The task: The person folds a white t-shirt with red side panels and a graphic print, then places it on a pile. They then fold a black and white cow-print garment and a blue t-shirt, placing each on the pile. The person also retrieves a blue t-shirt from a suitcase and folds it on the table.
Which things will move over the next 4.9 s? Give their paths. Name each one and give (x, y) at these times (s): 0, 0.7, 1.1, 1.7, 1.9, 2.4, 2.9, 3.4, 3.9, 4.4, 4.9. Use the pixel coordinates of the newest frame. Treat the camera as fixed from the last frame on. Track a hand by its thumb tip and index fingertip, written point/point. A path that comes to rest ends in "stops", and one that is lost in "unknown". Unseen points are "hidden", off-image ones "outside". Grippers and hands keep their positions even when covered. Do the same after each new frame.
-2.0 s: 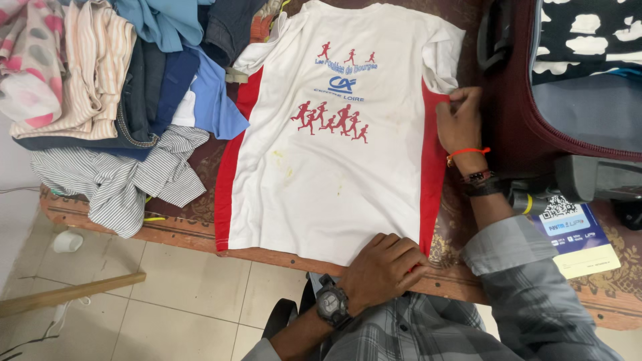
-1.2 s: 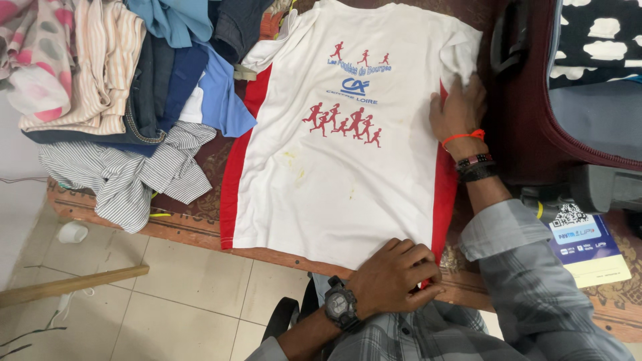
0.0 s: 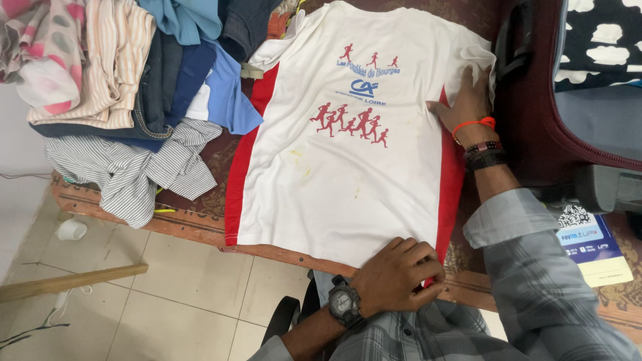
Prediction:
left hand: (441, 288)/(433, 278) (440, 288)/(433, 279) (440, 284)/(433, 276) (444, 285)/(436, 276) (444, 284)/(435, 275) (449, 280)/(440, 273) (446, 278)/(436, 270) (452, 280)/(440, 272) (360, 146)/(347, 111) (307, 139)/(272, 105) (295, 63)/(285, 35)
right hand: (429, 108)/(472, 66) (423, 99)/(436, 76) (400, 111)/(457, 64) (416, 85)/(438, 69) (416, 96)/(434, 69) (413, 100)/(460, 59) (431, 90)/(456, 63) (410, 93)/(446, 48) (397, 105)/(417, 60) (405, 96)/(439, 55) (408, 105)/(437, 55)

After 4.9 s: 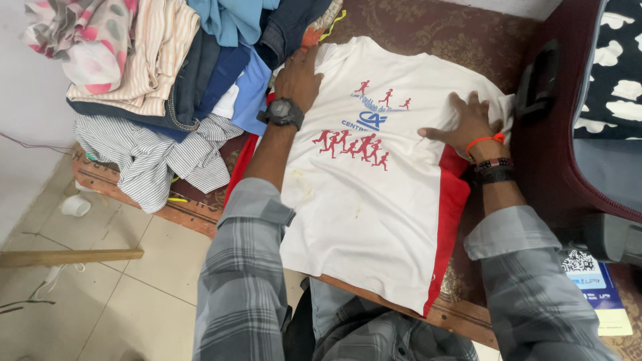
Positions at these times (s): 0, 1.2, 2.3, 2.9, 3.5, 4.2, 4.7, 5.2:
white t-shirt with red side panels: (353, 162) (357, 174) (377, 204) (379, 195) (362, 192) (375, 131) (409, 97) (409, 97)
left hand: (319, 81)/(314, 54) (353, 111)/(342, 107) (416, 156)/(422, 160) (351, 69)/(355, 63) (251, 70)/(247, 69) (258, 61)/(244, 69) (352, 66)/(333, 81) (378, 119)/(357, 124)
right hand: (420, 138)/(454, 95) (422, 150)/(457, 113) (422, 198)/(396, 185) (467, 232)/(439, 213) (502, 230)/(508, 231) unknown

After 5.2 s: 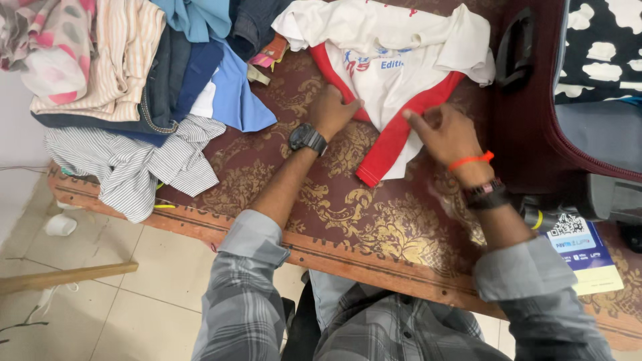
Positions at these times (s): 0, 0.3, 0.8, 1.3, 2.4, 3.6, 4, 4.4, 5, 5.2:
white t-shirt with red side panels: (391, 75) (394, 70) (381, 102) (367, 141) (367, 178) (374, 155) (369, 155) stops
left hand: (362, 101)/(342, 108) (348, 77)/(343, 81) (304, 141)/(300, 136) (248, 165)/(233, 159) (312, 125)/(317, 113) (336, 115)/(324, 80) (320, 114)/(304, 83) (307, 105)/(289, 80) (309, 92)/(287, 78) (341, 97)/(321, 67)
right hand: (406, 117)/(429, 120) (423, 98)/(434, 102) (432, 158)/(440, 146) (466, 207)/(475, 207) (441, 123)/(428, 103) (411, 137)/(428, 101) (427, 126)/(442, 100) (445, 115)/(467, 88) (433, 102)/(478, 76) (428, 107)/(474, 70)

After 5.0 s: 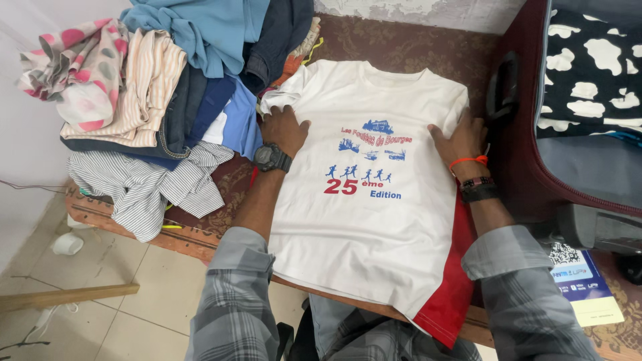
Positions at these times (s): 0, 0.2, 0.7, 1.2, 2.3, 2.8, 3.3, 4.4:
white t-shirt with red side panels: (366, 180) (367, 180) (360, 202) (354, 212) hidden hidden (217, 48) (161, 62)
left hand: (310, 123)/(290, 111) (339, 128)/(321, 100) (362, 151)/(362, 141) (334, 158)/(338, 138) (270, 236)/(246, 218) (263, 230)/(246, 218) (263, 227)/(249, 216) (273, 230)/(256, 219)
right hand: (428, 133)/(469, 108) (423, 138)/(465, 104) (365, 204)/(379, 141) (334, 193)/(336, 150) unknown

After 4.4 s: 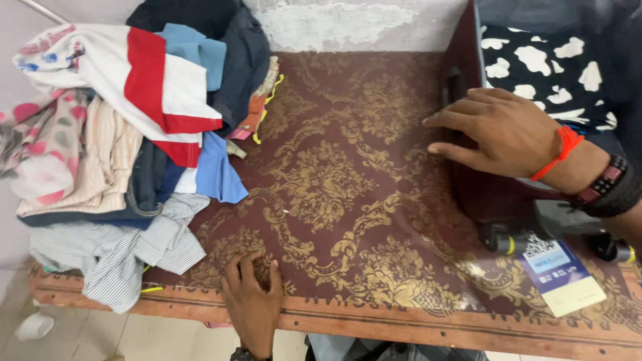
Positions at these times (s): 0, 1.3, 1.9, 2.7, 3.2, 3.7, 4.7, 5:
black and white cow-print garment: (547, 75) (617, 94) (602, 92) (611, 82) (613, 78) (615, 74) (614, 73) (612, 70)
left hand: (273, 266)/(257, 255) (570, 148)/(589, 116) (543, 140)/(574, 108) (572, 112)/(567, 109) (580, 98)/(580, 92) (601, 113)/(585, 87) (575, 112)/(585, 81) (617, 113)/(633, 63)
right hand: (435, 152)/(431, 123) (621, 185)/(612, 178) (615, 202)/(606, 185) outside/(631, 109) outside/(640, 96) outside outside outside

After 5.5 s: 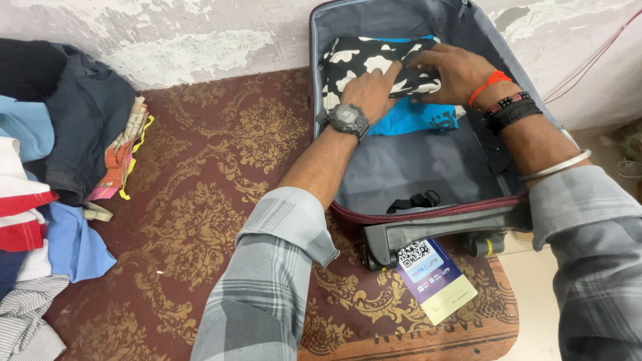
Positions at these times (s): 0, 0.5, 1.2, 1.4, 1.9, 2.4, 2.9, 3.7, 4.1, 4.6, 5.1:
black and white cow-print garment: (376, 68) (385, 87) (385, 87) (384, 86) (387, 81) (386, 70) (375, 64) (407, 39) (432, 88) (395, 92) (191, 249)
left hand: (393, 101)/(395, 68) (379, 136)/(396, 91) (381, 132)/(393, 99) (382, 132)/(393, 99) (383, 110)/(389, 98) (387, 90)/(390, 82) (408, 103)/(405, 59) (383, 73)/(378, 30) (401, 99)/(419, 64) (349, 97)/(324, 43) (26, 294)/outside
right hand: (419, 102)/(413, 66) (442, 215)/(397, 186) (418, 152)/(417, 108) (416, 159)/(415, 111) (425, 159)/(422, 102) (433, 118)/(431, 67) (429, 94)/(421, 61) (441, 84)/(487, 11) (445, 84)/(453, 57) (451, 72)/(481, 34) (293, 193)/(284, 135)

